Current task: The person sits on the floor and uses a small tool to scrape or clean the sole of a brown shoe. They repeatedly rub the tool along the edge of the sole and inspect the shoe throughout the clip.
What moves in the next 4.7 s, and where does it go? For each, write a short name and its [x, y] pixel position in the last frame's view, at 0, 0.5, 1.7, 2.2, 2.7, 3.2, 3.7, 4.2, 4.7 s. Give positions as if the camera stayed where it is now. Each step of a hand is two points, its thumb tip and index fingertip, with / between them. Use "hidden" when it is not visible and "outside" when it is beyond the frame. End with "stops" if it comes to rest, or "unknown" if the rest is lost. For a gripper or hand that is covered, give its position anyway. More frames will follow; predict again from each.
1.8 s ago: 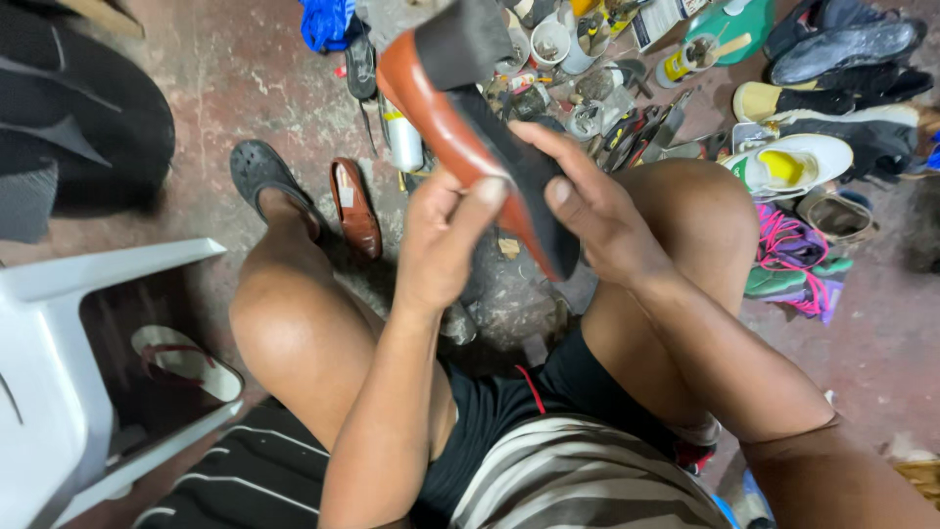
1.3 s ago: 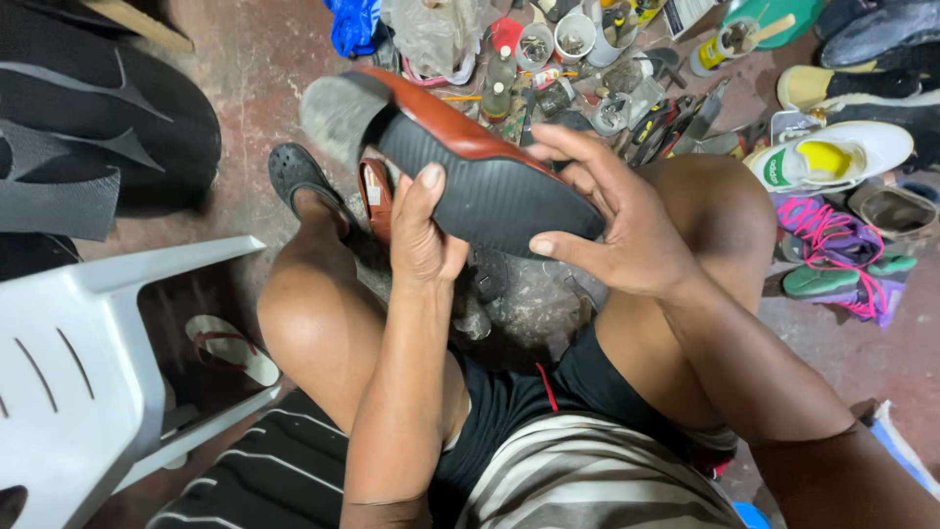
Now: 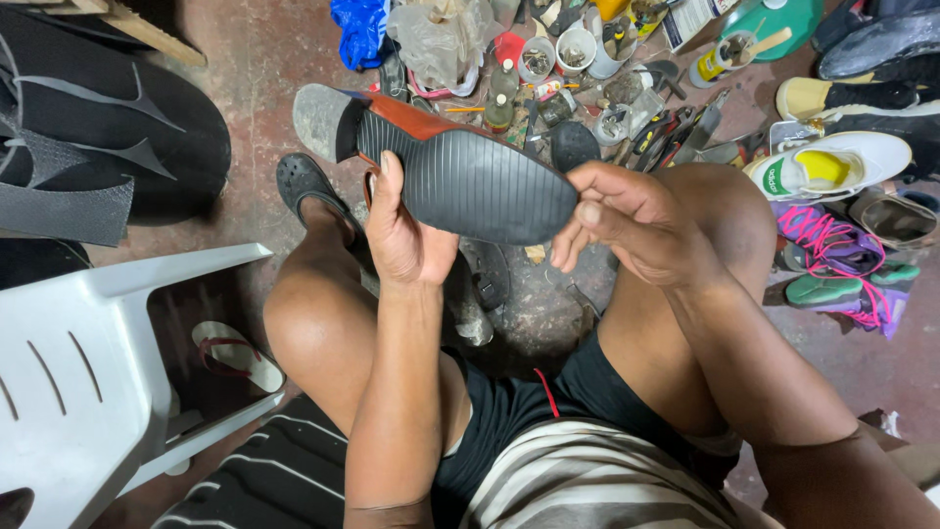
brown heeled shoe with black sole: [438, 169] [437, 169] [208, 203] [147, 231] [154, 237] [131, 247] [168, 249] [175, 207] [216, 216]
metal cobbler's shoe last stand: [473, 297] [473, 297] [473, 297] [456, 286] [458, 286] [295, 100] [247, 51] [275, 58] [275, 58]
left hand: [383, 159]/[410, 126] [413, 179]/[425, 131] [189, 222]/[163, 170] [100, 252]/[119, 201] [108, 255]/[136, 213] [101, 262]/[103, 207] [145, 233]/[161, 197] [162, 228]/[168, 182] [177, 232]/[174, 194]
right hand: [590, 210]/[556, 202] [574, 206]/[559, 197] [532, 259]/[525, 217] [436, 240]/[452, 236] [450, 260]/[451, 257] [292, 75]/[306, 79] outside/[220, 16] [432, 80]/[463, 73] [665, 124]/[604, 148]

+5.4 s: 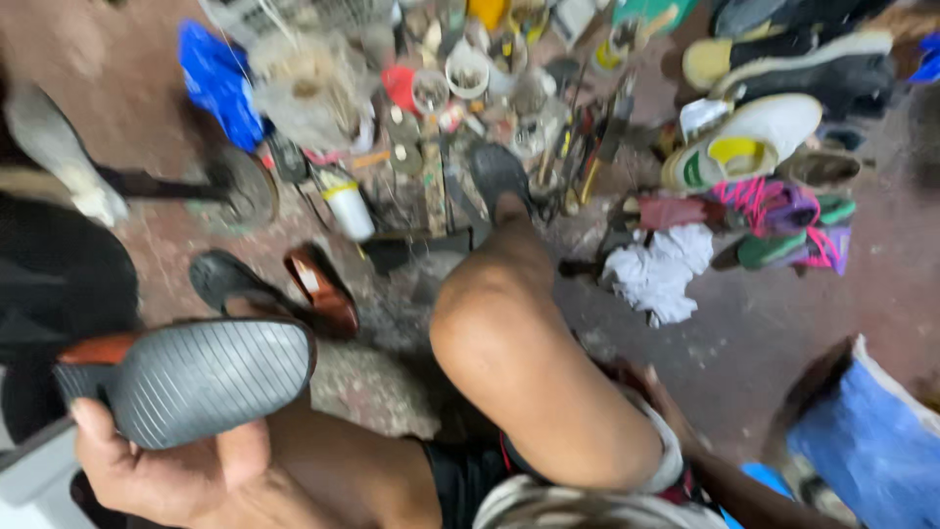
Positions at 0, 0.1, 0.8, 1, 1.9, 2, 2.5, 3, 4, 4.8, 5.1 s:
brown heeled shoe with black sole: [176, 379] [180, 375] [164, 337] [147, 338] [398, 289] [401, 294] [367, 298] [371, 288] [421, 266] [412, 261] [419, 274]
small wooden-handled tool: hidden hidden [499, 92] [487, 124] [567, 294] [542, 332] [461, 367] [550, 329] [567, 286] [563, 323] [539, 311]
left hand: [97, 420]/[128, 370] [138, 396]/[110, 355] [131, 360]/[156, 325] [121, 350]/[126, 319] [372, 275]/[377, 254] [374, 279]/[381, 255] [416, 307]/[415, 275] [358, 293]/[353, 245] [425, 273]/[430, 270] [386, 265]/[400, 249] [389, 259]/[408, 250]
right hand: [584, 340]/[568, 334] [575, 332]/[564, 327] [504, 93]/[507, 82] [514, 94]/[512, 91] [572, 295]/[546, 291] [531, 335]/[523, 319] [435, 368]/[425, 337] [507, 314]/[526, 312] [535, 290]/[552, 281] [537, 331]/[537, 292] [504, 314]/[506, 293]

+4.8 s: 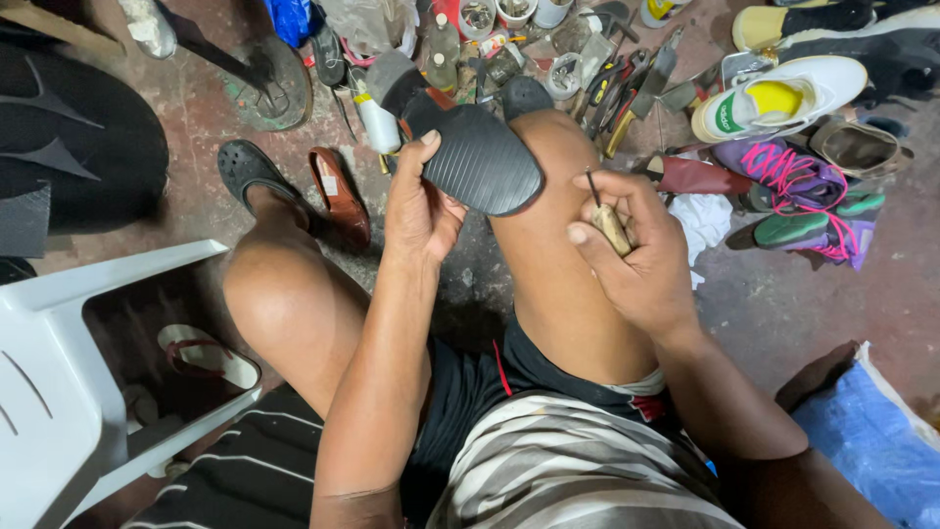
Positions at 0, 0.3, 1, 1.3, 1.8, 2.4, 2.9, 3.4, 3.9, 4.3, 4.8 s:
brown heeled shoe with black sole: [458, 143] [465, 146] [472, 138] [464, 136] [439, 149] [437, 220] [429, 249] [416, 259] stops
small wooden-handled tool: [607, 220] [586, 197] [586, 178] [591, 177] [612, 253] [584, 279] [579, 295] [563, 290] [558, 290] stops
left hand: [432, 139]/[447, 129] [436, 132]/[455, 131] [434, 126]/[449, 134] [440, 128]/[451, 142] [435, 169]/[440, 136] [454, 252]/[444, 210] [456, 272]/[444, 249] [443, 281]/[428, 250] [468, 292]/[450, 265] stops
right hand: [577, 225]/[585, 183] [547, 198]/[556, 170] [553, 166]/[562, 152] [568, 171]/[580, 167] [595, 254]/[591, 231] [566, 281]/[555, 247] [570, 298]/[555, 266] [564, 309]/[542, 278] [571, 305]/[543, 275] [565, 309]/[544, 275] [559, 306]/[540, 270]

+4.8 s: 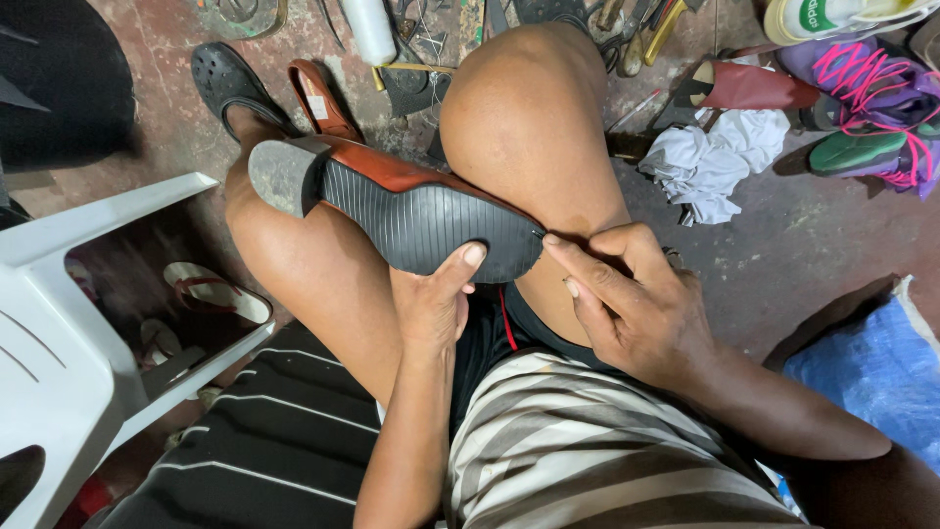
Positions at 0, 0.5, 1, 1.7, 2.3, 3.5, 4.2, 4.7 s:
brown heeled shoe with black sole: [399, 210] [394, 211] [393, 213] [394, 213] [394, 213] [394, 213] [422, 226] [420, 221]
small wooden-handled tool: [570, 260] [565, 260] [563, 260] [557, 255] [554, 254] [547, 249] [579, 285] [573, 270]
left hand: [477, 251]/[454, 220] [480, 250]/[459, 223] [483, 251]/[467, 229] [482, 247]/[465, 221] [481, 245]/[463, 221] [470, 244]/[448, 216] [482, 259]/[468, 238] [483, 253]/[469, 234]
right hand: [576, 284]/[555, 243] [572, 279]/[549, 244] [570, 275]/[542, 242] [571, 266]/[541, 236] [570, 265]/[537, 235] [561, 264]/[528, 233] [576, 293]/[561, 270] [574, 285]/[559, 257]

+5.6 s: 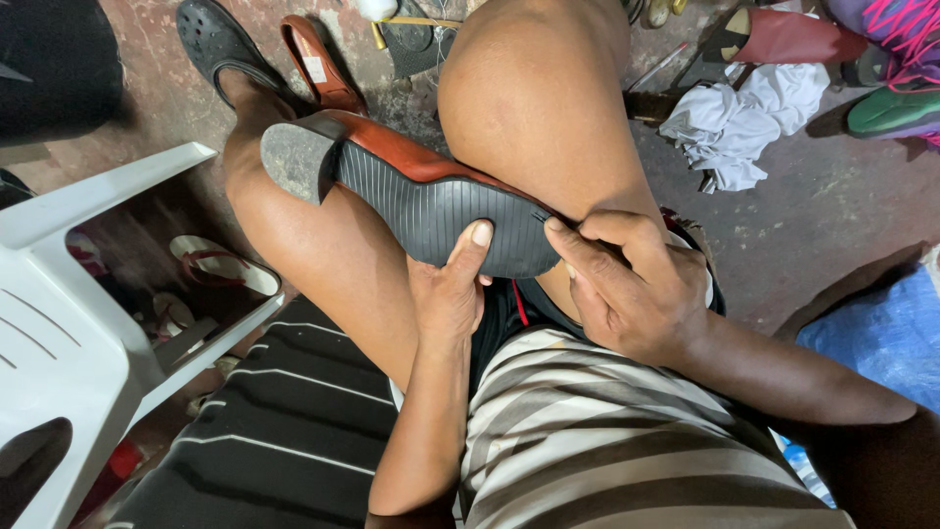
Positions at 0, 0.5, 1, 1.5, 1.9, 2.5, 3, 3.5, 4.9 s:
brown heeled shoe with black sole: [416, 195] [415, 196] [418, 195] [434, 215] [433, 214] [429, 216] [428, 218] [427, 217] [436, 221]
small wooden-handled tool: [571, 242] [565, 237] [583, 239] [589, 262] [586, 257] [578, 251] [571, 248] [565, 248] [577, 269]
left hand: [484, 229]/[469, 208] [486, 230]/[470, 205] [441, 227]/[440, 189] [477, 246]/[463, 210] [474, 243]/[452, 206] [472, 241]/[454, 206] [470, 242]/[455, 207] [471, 244]/[455, 208] [467, 253]/[458, 214]
right hand: [578, 256]/[557, 224] [577, 252]/[549, 222] [593, 245]/[561, 220] [591, 280]/[572, 253] [586, 275]/[567, 245] [585, 265]/[562, 237] [586, 259]/[554, 233] [581, 260]/[548, 235] [582, 288]/[557, 256]

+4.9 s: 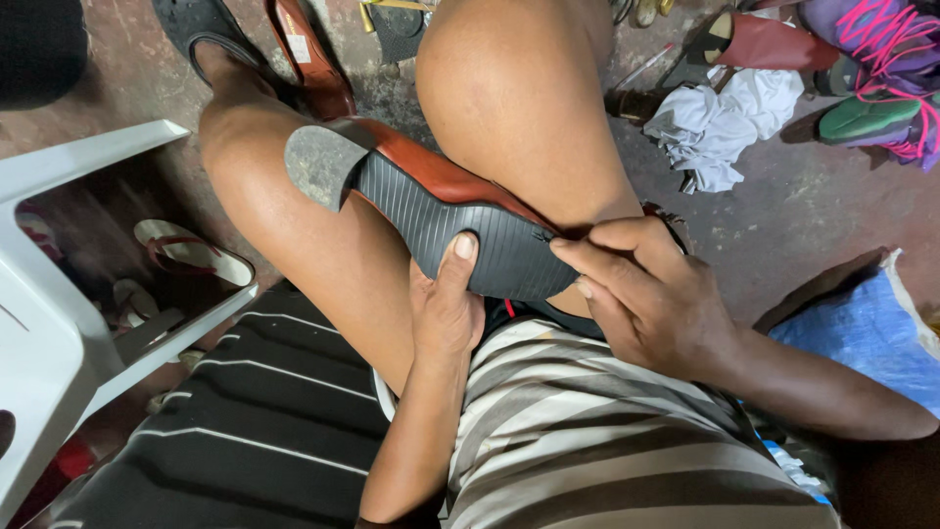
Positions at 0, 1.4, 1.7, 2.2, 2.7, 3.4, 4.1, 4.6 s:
brown heeled shoe with black sole: [433, 209] [422, 208] [425, 212] [430, 221] [431, 231] [431, 229] [433, 211] [431, 206]
small wooden-handled tool: [582, 259] [551, 246] [591, 255] [635, 260] [579, 278] [615, 295] [583, 287] [573, 265]
left hand: [465, 242]/[454, 202] [468, 241]/[458, 204] [466, 249]/[461, 207] [453, 255]/[451, 214] [442, 270]/[453, 226] [437, 287]/[464, 221] [486, 254]/[476, 217] [486, 252]/[473, 216]
right hand: [586, 279]/[563, 245] [561, 257]/[535, 232] [569, 256]/[542, 232] [603, 272]/[586, 224] [551, 289]/[537, 245] [584, 303]/[584, 267] [581, 291]/[561, 260] [577, 285]/[554, 254]

